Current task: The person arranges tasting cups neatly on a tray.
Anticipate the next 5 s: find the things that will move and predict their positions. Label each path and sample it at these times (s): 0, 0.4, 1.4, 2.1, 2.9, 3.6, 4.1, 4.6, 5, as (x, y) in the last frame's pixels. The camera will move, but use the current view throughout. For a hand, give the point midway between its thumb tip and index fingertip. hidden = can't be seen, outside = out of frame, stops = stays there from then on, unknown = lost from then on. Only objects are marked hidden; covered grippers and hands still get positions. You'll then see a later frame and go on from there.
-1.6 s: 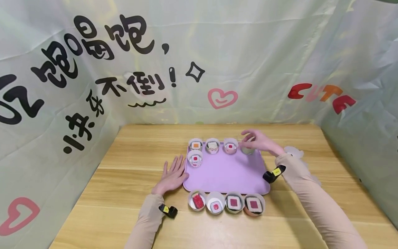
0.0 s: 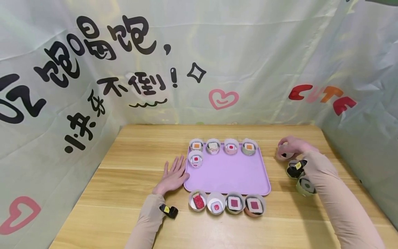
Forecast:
tasting cup with black-square sushi piece: (285, 154) (282, 153) (280, 152) (279, 152) (279, 148) (276, 145) (267, 145) (260, 145) (252, 146)
right hand: (283, 151) (283, 151) (280, 154) (280, 156) (279, 153) (274, 148) (266, 148) (260, 147) (254, 149)

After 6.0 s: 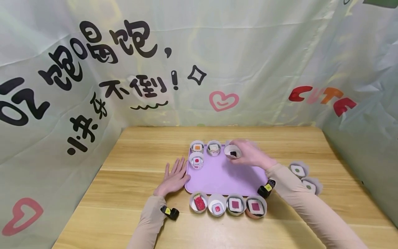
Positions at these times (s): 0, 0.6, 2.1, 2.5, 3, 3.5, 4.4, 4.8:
tasting cup with black-square sushi piece: (233, 153) (224, 155) (216, 160) stops
right hand: (233, 155) (225, 156) (217, 160) (216, 160) (216, 160) (218, 160) (248, 153) (267, 154)

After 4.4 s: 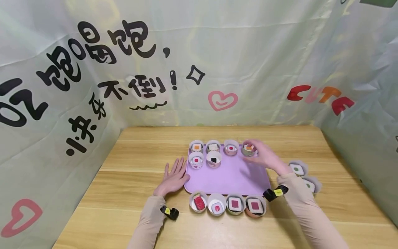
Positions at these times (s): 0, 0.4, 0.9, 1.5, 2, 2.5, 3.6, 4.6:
green tasting cup with green-dot sushi piece: (297, 169) (297, 169) (297, 169) (297, 169) (293, 167) (291, 165) (278, 152) (265, 146)
right hand: (247, 152) (266, 153) (281, 158) (292, 166) (293, 170) (291, 169) (276, 156) (265, 146)

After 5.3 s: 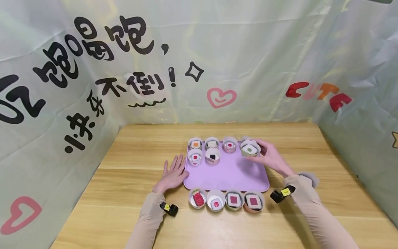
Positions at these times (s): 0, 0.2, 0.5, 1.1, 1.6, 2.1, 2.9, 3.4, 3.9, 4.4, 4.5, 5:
green tasting cup with green-dot sushi piece: (250, 149) (247, 151) (242, 154) (238, 157) (236, 160) (236, 160) (234, 159) stops
right hand: (250, 150) (248, 152) (244, 156) (240, 160) (238, 161) (239, 160) stops

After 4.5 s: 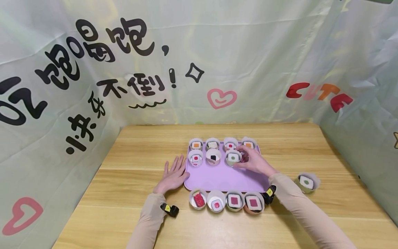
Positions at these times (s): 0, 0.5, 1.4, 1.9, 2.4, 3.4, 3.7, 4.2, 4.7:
right hand: (238, 159) (238, 159) (238, 159) (239, 158) (243, 157) (261, 153) (273, 153) (294, 157) (301, 169)

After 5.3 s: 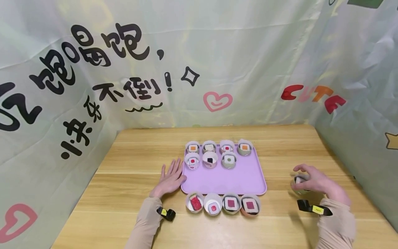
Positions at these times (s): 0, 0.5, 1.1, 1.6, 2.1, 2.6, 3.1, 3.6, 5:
green tasting cup with green-dot sushi piece: (302, 184) (302, 183) (301, 182) (300, 180) (295, 171) (291, 162) (287, 153) (278, 149) (255, 161)
right hand: (298, 179) (298, 182) (300, 185) (300, 182) (293, 173) (290, 163) (287, 153) (279, 149) (257, 161)

